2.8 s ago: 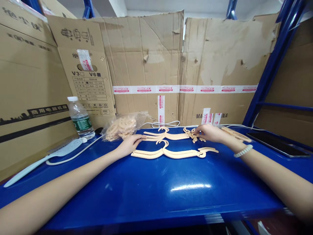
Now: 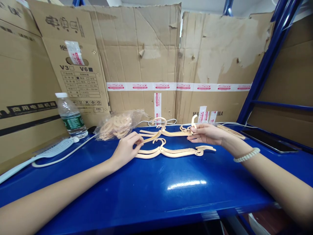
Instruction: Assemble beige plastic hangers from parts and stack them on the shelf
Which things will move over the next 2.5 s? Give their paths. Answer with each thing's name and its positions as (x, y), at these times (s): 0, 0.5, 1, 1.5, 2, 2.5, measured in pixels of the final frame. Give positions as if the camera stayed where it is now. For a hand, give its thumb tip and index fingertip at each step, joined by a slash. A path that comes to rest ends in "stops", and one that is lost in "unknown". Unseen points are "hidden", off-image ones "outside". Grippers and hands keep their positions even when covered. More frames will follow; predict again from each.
beige plastic hanger body: (162, 131) (163, 132) (163, 131) (163, 130) (160, 129) (159, 138)
small curved beige hanger clip: (193, 123) (193, 124) (195, 121) (197, 120) (199, 117) (203, 121)
left hand: (142, 142)/(143, 144) (142, 142)/(143, 144) (143, 143)/(144, 145) (141, 144)/(143, 146) (146, 145)/(145, 144) (137, 145)/(134, 147)
right hand: (189, 132)/(191, 131) (188, 132)/(191, 132) (187, 131)/(192, 131) (186, 129)/(193, 128) (188, 126)/(194, 126) (196, 123)/(194, 123)

